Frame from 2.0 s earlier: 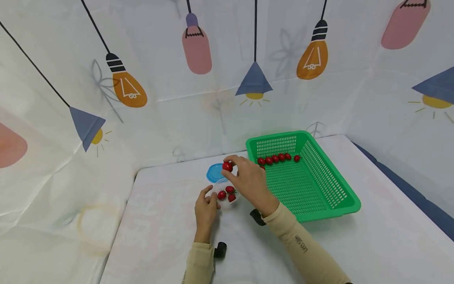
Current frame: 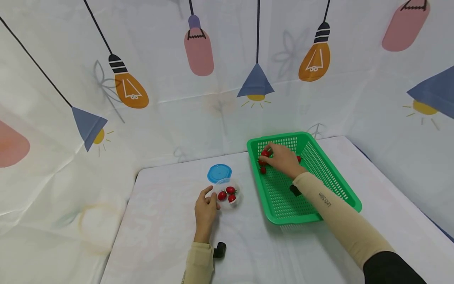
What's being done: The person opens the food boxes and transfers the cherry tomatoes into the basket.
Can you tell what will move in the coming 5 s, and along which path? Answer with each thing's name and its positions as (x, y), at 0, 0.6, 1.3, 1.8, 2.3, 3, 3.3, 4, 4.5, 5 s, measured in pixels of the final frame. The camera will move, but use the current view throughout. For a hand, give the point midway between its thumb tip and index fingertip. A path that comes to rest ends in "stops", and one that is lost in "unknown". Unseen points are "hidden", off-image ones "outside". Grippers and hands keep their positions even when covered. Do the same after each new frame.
red cherry tomato: (265, 154) (271, 157) (271, 165) (271, 167) (272, 167) (272, 167) (271, 167) (271, 172) stops
right hand: (263, 156) (269, 160) (271, 170) (272, 170) (273, 170) (272, 169) (272, 168) (271, 167) (266, 162) (259, 159)

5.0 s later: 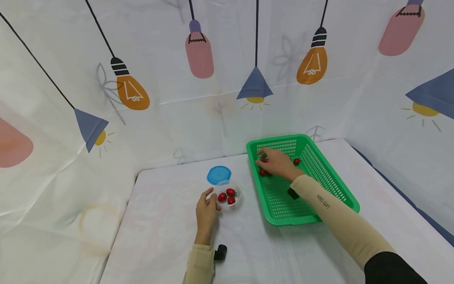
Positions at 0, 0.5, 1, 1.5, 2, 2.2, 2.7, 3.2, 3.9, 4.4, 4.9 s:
right hand: (258, 160) (245, 159) (236, 161) (231, 165) (222, 178) (222, 178) (219, 185) (220, 194) (223, 200) stops

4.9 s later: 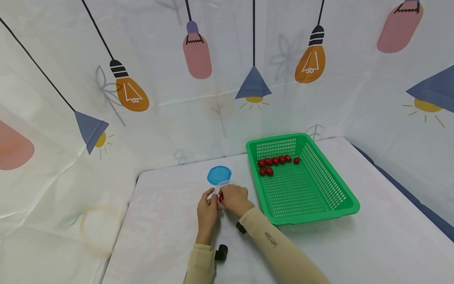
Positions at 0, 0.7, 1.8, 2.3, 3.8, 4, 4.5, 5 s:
red cherry tomato: (221, 198) (221, 198) (221, 196) (220, 194) (224, 181) (224, 178) (225, 169) (234, 161)
right hand: (222, 201) (221, 202) (220, 200) (220, 197) (221, 183) (221, 180) (223, 170) (232, 161)

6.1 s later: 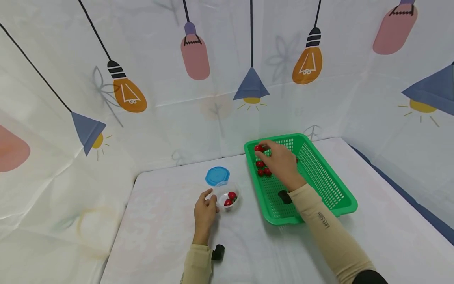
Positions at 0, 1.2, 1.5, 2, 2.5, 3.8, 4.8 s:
red cherry tomato: (259, 148) (271, 156) (274, 159) (275, 164) (276, 167) (277, 168) hidden
right hand: (258, 149) (272, 157) (274, 162) (277, 169) (278, 171) (278, 172) (271, 167)

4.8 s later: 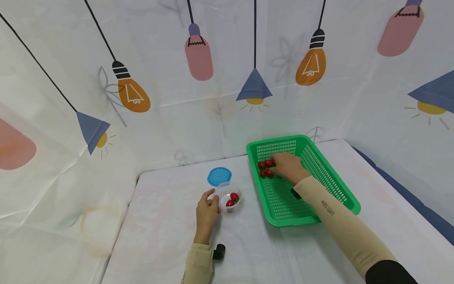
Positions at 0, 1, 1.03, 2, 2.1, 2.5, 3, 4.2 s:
right hand: (274, 169) (239, 173) (238, 174) (228, 204) (228, 204) (229, 207) stops

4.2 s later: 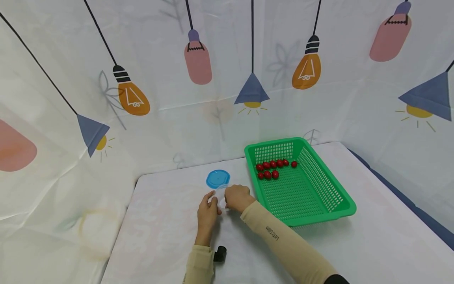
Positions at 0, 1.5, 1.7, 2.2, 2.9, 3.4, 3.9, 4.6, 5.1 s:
red cherry tomato: hidden (226, 201) (225, 201) (224, 198) (223, 192) (227, 185) (234, 176) (257, 166) (267, 165)
right hand: (228, 209) (227, 208) (225, 206) (223, 203) (221, 195) (223, 189) (230, 179) (254, 168) (267, 167)

